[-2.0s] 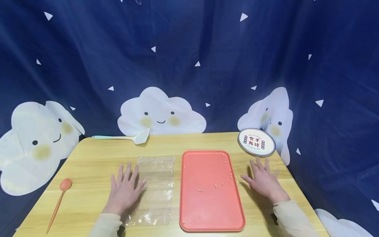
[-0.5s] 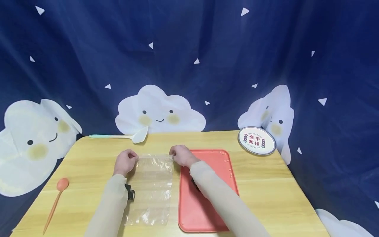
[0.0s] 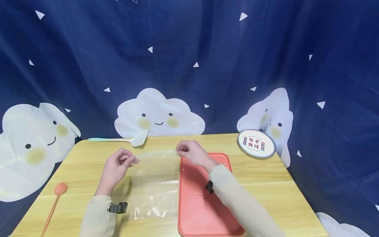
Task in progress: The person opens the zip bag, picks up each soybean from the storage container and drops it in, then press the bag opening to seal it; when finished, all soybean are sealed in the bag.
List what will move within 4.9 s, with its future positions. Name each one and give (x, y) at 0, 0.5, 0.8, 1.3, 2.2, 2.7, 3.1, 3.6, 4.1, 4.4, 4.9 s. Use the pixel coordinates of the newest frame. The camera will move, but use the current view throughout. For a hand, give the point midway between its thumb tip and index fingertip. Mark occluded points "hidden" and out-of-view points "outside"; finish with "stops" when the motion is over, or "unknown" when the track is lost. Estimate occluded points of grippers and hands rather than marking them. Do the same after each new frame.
clear plastic zip bag: (154, 185) (167, 174) (177, 177) (187, 184) (186, 185) (186, 187) (187, 190) (190, 185) (196, 176) (192, 174) (185, 171)
left hand: (131, 157) (141, 157) (156, 156) (170, 161) (187, 161) (184, 161) (185, 163) (186, 165) (194, 176) (191, 173) (174, 160)
right hand: (175, 153) (195, 150) (197, 148) (200, 159) (191, 163) (191, 162) (193, 160) (192, 148) (202, 135) (197, 136) (188, 142)

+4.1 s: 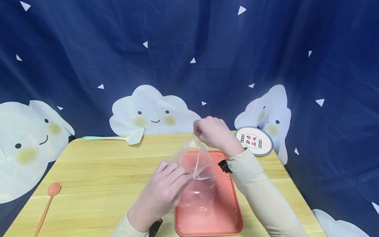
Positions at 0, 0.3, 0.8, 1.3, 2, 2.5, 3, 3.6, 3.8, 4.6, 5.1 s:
clear plastic zip bag: (193, 176) (189, 174) (182, 171) (171, 173) (149, 172) (144, 176) (150, 186) (152, 187) stops
soybean: (219, 186) (219, 186) (219, 186) (219, 186) (219, 186) (219, 186) (219, 186) (219, 183) (220, 184) (183, 161) (157, 165)
left hand: (191, 178) (188, 174) (170, 161) (146, 162) (117, 157) (115, 161) (131, 176) (134, 182) stops
right hand: (199, 134) (194, 135) (185, 142) (181, 142) (203, 151) (216, 172) (219, 183) (220, 185) (220, 184) (179, 163) (153, 165)

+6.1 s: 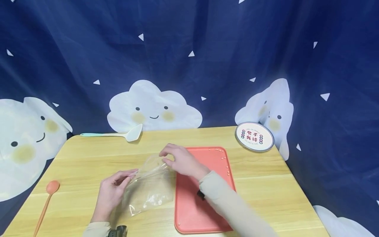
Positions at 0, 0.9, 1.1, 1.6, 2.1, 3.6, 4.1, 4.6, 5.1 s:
soybean: (212, 184) (212, 184) (212, 184) (211, 183) (189, 162) hidden hidden hidden hidden
right hand: (160, 159) (211, 181) (212, 182) (211, 183) (188, 163) (174, 163) (199, 187) (198, 196) (201, 196)

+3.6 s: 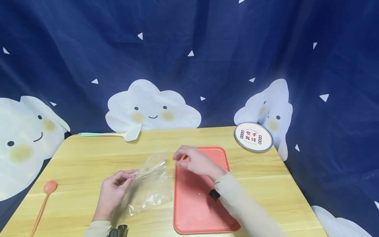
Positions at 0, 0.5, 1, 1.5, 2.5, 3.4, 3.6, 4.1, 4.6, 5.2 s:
soybean: (200, 194) (200, 194) (199, 194) (199, 194) (162, 162) hidden hidden hidden hidden hidden
right hand: (173, 163) (198, 187) (197, 196) (200, 196) (161, 162) (157, 162) (167, 174) (179, 214) (180, 223) (179, 224)

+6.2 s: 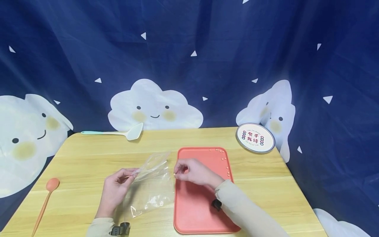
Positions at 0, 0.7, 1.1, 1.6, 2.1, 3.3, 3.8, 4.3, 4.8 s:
soybean: (175, 175) (156, 157) (156, 161) hidden hidden hidden hidden hidden hidden
soybean: hidden hidden hidden hidden (236, 208) (233, 206) (232, 204) (214, 182) (197, 164)
right hand: (173, 177) (154, 158) (154, 161) (180, 157) (208, 167) (232, 206) (229, 204) (213, 184) (195, 165)

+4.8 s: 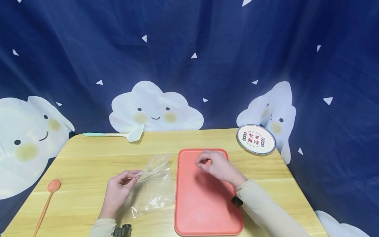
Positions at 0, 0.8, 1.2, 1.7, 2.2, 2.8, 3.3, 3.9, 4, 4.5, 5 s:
soybean: (197, 165) (158, 157) (155, 160) hidden hidden hidden hidden hidden hidden hidden hidden
soybean: (230, 182) (230, 182) (230, 182) hidden hidden (229, 181) (228, 181) (209, 164) (201, 162) (162, 159) (152, 164)
right hand: (195, 166) (157, 158) (153, 160) (184, 155) (216, 167) (228, 184) (228, 183) (207, 167) (199, 163) (160, 161) (151, 165)

